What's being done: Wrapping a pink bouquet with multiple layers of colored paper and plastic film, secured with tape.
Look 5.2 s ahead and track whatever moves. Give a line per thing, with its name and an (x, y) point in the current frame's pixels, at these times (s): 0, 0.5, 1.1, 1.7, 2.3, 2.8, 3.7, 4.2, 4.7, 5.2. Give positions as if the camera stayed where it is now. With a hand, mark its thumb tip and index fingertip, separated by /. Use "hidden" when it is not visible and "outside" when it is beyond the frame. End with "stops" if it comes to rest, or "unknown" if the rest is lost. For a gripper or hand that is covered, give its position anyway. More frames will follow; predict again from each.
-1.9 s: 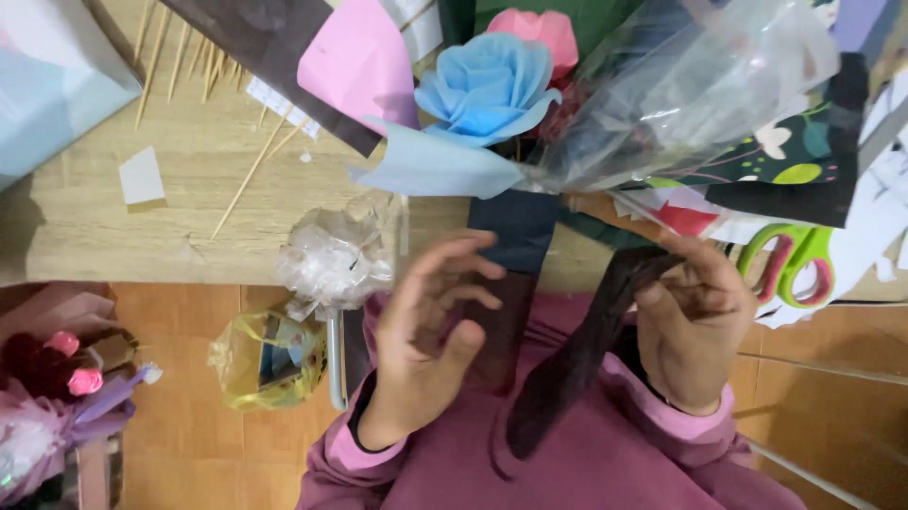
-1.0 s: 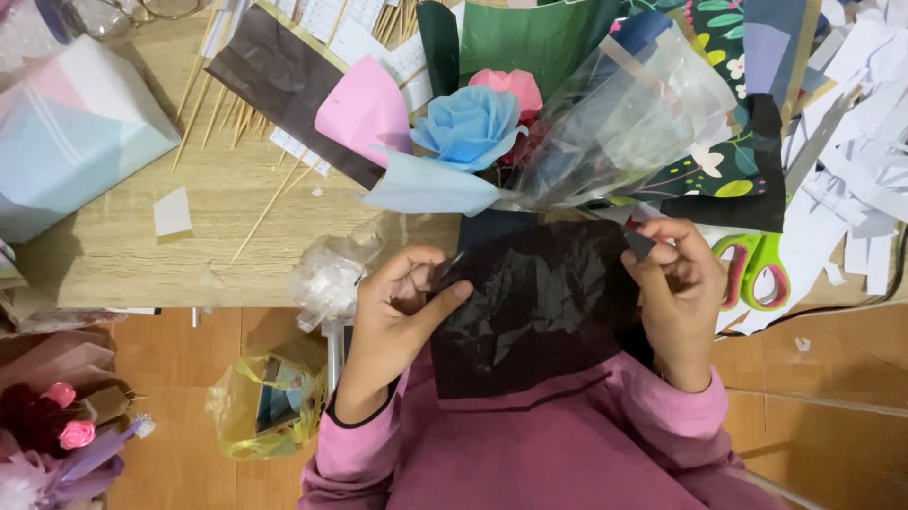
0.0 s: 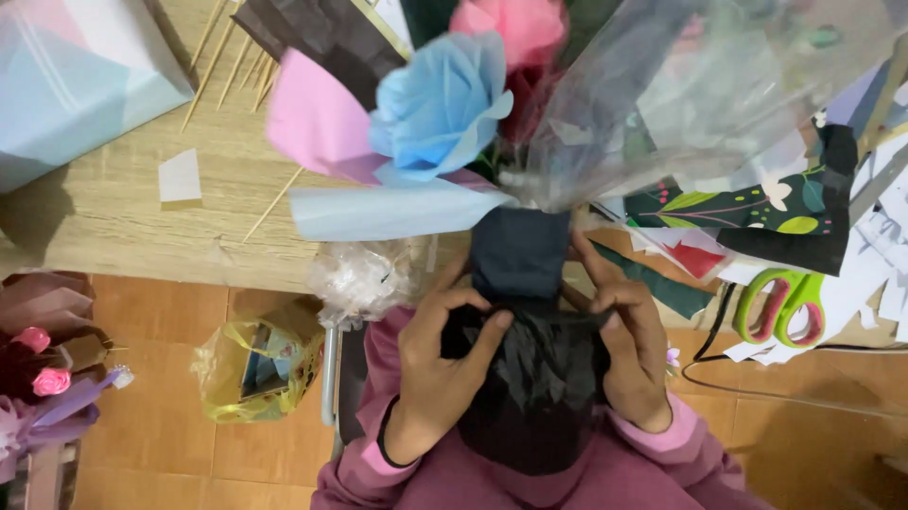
black plastic wrapping sheet: (531, 380) (514, 287) (544, 291) (576, 291) (633, 265) (721, 202) (732, 167) (752, 192) stops
paper-wrapped flower bouquet: (518, 156) (464, 80) (477, 61) (477, 61) (477, 61) (477, 61) (477, 61) (477, 61) (461, 81) (532, 94)
left hand: (502, 307)/(486, 302) (472, 225)/(456, 215) (475, 261)/(458, 242) (598, 254)/(594, 248) (735, 189)/(737, 170) (739, 240)/(800, 160) (680, 253)/(704, 160) (556, 205)/(561, 187) (522, 209)/(504, 170) (527, 214)/(517, 166)
right hand: (608, 299)/(589, 307) (565, 193)/(548, 190) (668, 223)/(648, 217) (751, 284)/(779, 245) (850, 268)/(902, 221) (898, 158)/outside (774, 191)/(813, 126) (877, 341)/(864, 316) (557, 170)/(557, 127) (581, 175)/(578, 179)

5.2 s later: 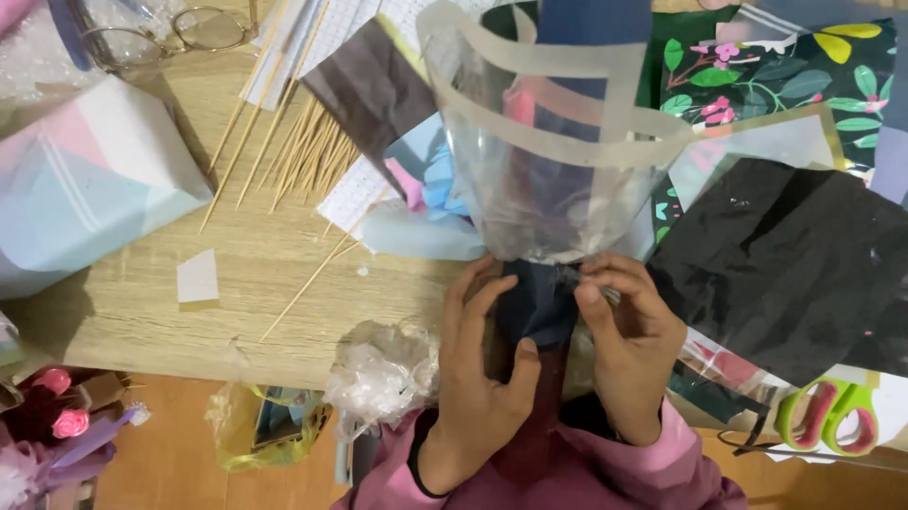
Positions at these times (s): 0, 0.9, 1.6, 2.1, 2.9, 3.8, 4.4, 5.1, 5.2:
paper-wrapped flower bouquet: (532, 191) (530, 187) (531, 188) (495, 176) (669, 217) (669, 217) (669, 217) (574, 238) (550, 231)
strip of clear tape: (570, 275) (611, 284) (634, 297) (774, 312) (570, 390) (356, 397) hidden hidden hidden
left hand: (525, 336)/(514, 284) (507, 311)/(497, 273) (494, 308)/(486, 263) (457, 289)/(445, 244) (521, 404)/(523, 379) (326, 413)/(327, 409) (464, 436)/(463, 412) (543, 372)/(534, 309) (532, 369)/(527, 313)
right hand: (583, 284)/(581, 286) (659, 294)/(644, 293) (696, 321)/(683, 311) (810, 350)/(796, 329) (559, 398)/(557, 367) (396, 405)/(367, 404) (592, 407)/(580, 395) (600, 356)/(640, 291) (587, 356)/(614, 298)

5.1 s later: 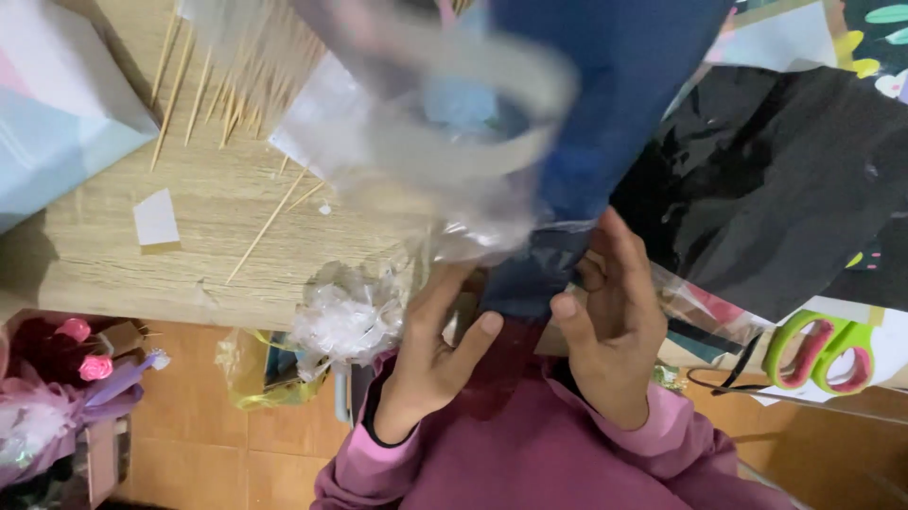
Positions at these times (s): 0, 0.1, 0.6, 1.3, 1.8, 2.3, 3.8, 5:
paper-wrapped flower bouquet: (553, 170) (526, 163) (533, 164) (528, 172) (521, 177) (523, 182) (523, 162) (543, 152)
left hand: (499, 310)/(495, 244) (489, 308)/(488, 249) (526, 278)/(491, 228) (506, 277)/(478, 235) (502, 278)/(473, 238) (503, 281)/(474, 236) (519, 293)/(518, 290) (551, 302)/(527, 311)
right hand: (565, 294)/(614, 223) (551, 294)/(584, 230) (584, 263)/(610, 228) (557, 267)/(563, 254) (552, 276)/(559, 255) (557, 274)/(564, 264) (560, 285)/(565, 279) (561, 296)/(558, 287)

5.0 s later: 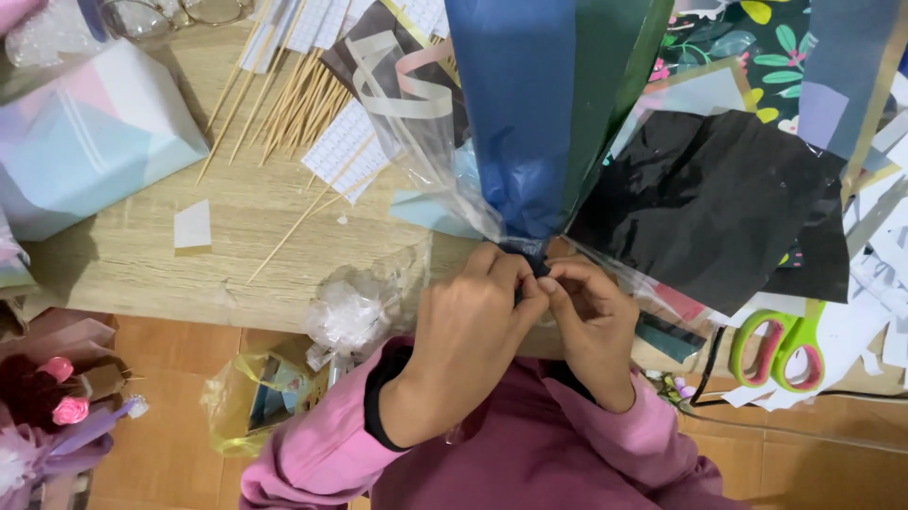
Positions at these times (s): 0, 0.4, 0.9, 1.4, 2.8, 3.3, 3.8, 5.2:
paper-wrapped flower bouquet: (528, 177) (511, 166) (502, 169) (517, 173) (574, 188) (576, 193) (568, 192) (565, 193)
left hand: (536, 282)/(516, 290) (511, 270)/(505, 279) (490, 263)/(484, 271) (493, 267)/(480, 246) (540, 264)/(541, 244) (538, 270)/(540, 245) (535, 268)/(529, 242) (528, 251)/(516, 253)
right hand: (544, 282)/(542, 275) (529, 276)/(529, 270) (520, 270)/(524, 272) (546, 265)/(552, 269) (577, 276)/(566, 272) (581, 285)/(563, 273) stops

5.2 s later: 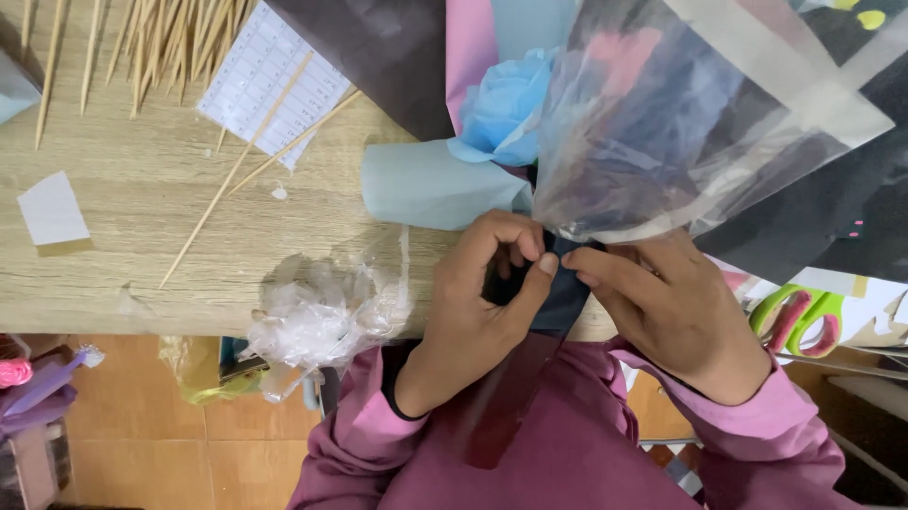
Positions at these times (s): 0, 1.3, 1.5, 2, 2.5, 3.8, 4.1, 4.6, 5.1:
paper-wrapped flower bouquet: (596, 163) (589, 161) (591, 163) (593, 163) (595, 168) (581, 177) (576, 176) (590, 174) (591, 172)
left hand: (549, 256)/(533, 262) (547, 258)/(530, 270) (548, 258)/(530, 270) (551, 259)/(518, 281) (555, 261)/(527, 282) (551, 271)/(530, 296) (547, 270)/(527, 292) (559, 269)/(538, 297) (560, 262)/(541, 301)
right hand: (594, 271)/(576, 260) (596, 278)/(581, 265) (593, 277)/(580, 267) (596, 274)/(582, 265) (597, 284)/(608, 270) (581, 282)/(594, 276) (578, 275)/(591, 276) (608, 272)/(607, 277) (586, 268)/(594, 263)

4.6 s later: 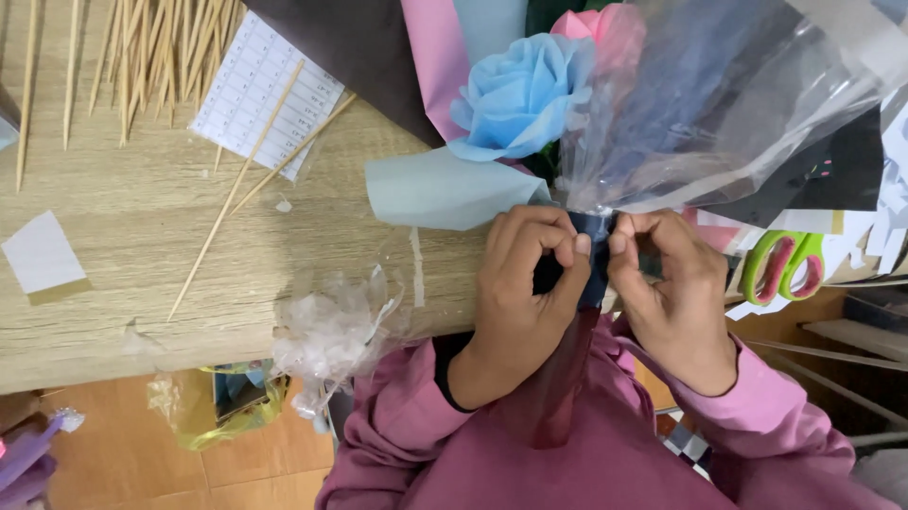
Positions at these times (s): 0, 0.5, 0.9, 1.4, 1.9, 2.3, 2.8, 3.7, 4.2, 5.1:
left hand: (582, 235)/(566, 264) (582, 228)/(570, 267) (593, 229)/(588, 258) (562, 232)/(569, 250) (618, 241)/(621, 229) (602, 240)/(602, 227) (602, 227)/(594, 215) (614, 226)/(604, 215) (605, 225)/(598, 215) (599, 217)/(588, 217)
right hand: (620, 236)/(619, 242) (603, 233)/(611, 227) (631, 226)/(621, 228) (658, 225)/(640, 229) (628, 228)/(619, 231) (627, 215)/(616, 218) (617, 224)/(604, 221) (612, 216)/(607, 209) (606, 221)/(598, 218) (601, 223)/(591, 224)

